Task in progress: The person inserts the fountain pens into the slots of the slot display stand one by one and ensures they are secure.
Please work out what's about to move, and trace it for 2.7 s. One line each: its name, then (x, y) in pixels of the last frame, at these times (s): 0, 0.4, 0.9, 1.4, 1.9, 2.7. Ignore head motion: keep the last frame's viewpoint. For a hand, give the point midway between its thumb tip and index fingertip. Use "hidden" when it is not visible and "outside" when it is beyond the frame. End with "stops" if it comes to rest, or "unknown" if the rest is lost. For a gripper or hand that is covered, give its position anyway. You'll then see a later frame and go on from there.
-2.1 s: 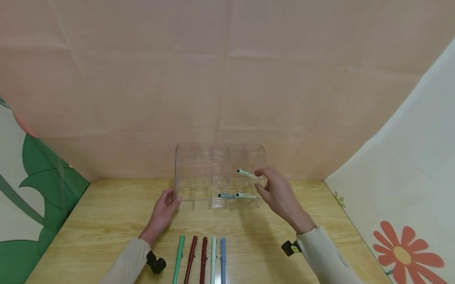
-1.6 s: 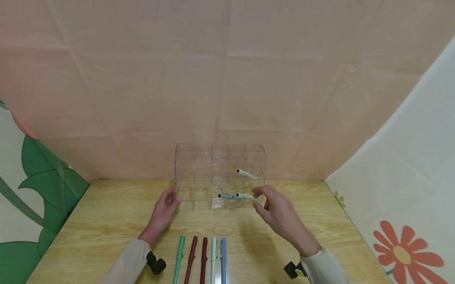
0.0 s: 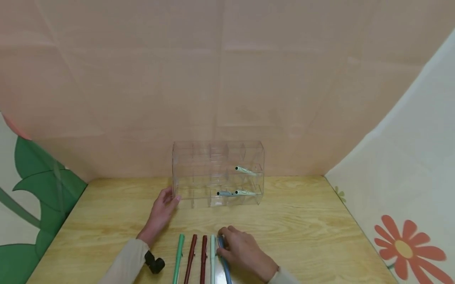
blue fountain pen: (225, 261) (225, 248) (234, 235) (233, 218) (236, 191) (236, 161)
right hand: (226, 245) (231, 246) (237, 235) (244, 215) (248, 186) (244, 159)

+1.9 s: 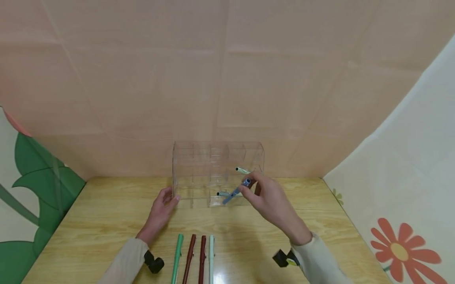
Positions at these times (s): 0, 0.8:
blue fountain pen: (237, 192) (237, 162)
right hand: (249, 187) (245, 160)

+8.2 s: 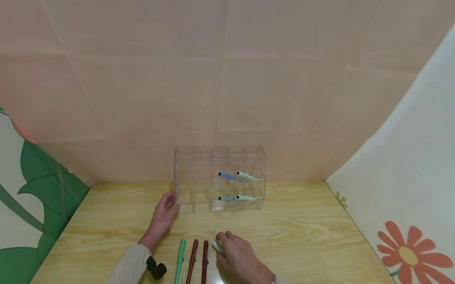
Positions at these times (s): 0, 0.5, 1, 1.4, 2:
pale mint fountain pen: (220, 248) (223, 229) (220, 202) (221, 191) (216, 192)
right hand: (226, 248) (228, 223) (226, 199) (225, 186) (220, 192)

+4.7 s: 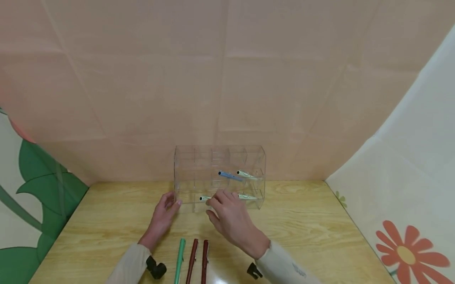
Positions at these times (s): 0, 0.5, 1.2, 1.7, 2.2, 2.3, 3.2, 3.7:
dark red fountain pen: (205, 263) (205, 263) (204, 264) (208, 252) (210, 248) (211, 247) (215, 225) (222, 200)
right hand: (215, 210) (210, 234) (209, 248) (211, 252) (213, 248) (214, 245) (221, 221) (230, 194)

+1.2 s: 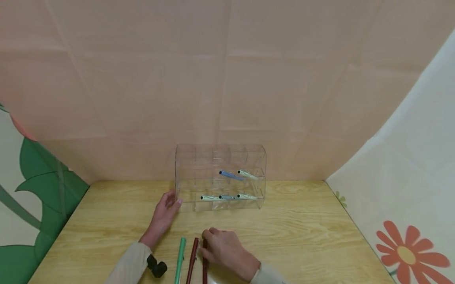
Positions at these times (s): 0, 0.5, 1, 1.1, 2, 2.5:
dark red fountain pen: (205, 263) (209, 251) (210, 247) (212, 246) (216, 225) (223, 199)
right hand: (210, 247) (212, 251) (214, 247) (215, 244) (222, 220) (231, 193)

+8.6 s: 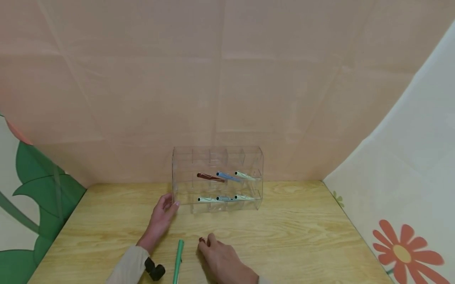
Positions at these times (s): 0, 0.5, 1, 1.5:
dark red fountain pen: (203, 242) (201, 248) (207, 243) (212, 225)
right hand: (205, 261) (208, 253) (213, 244) (218, 227)

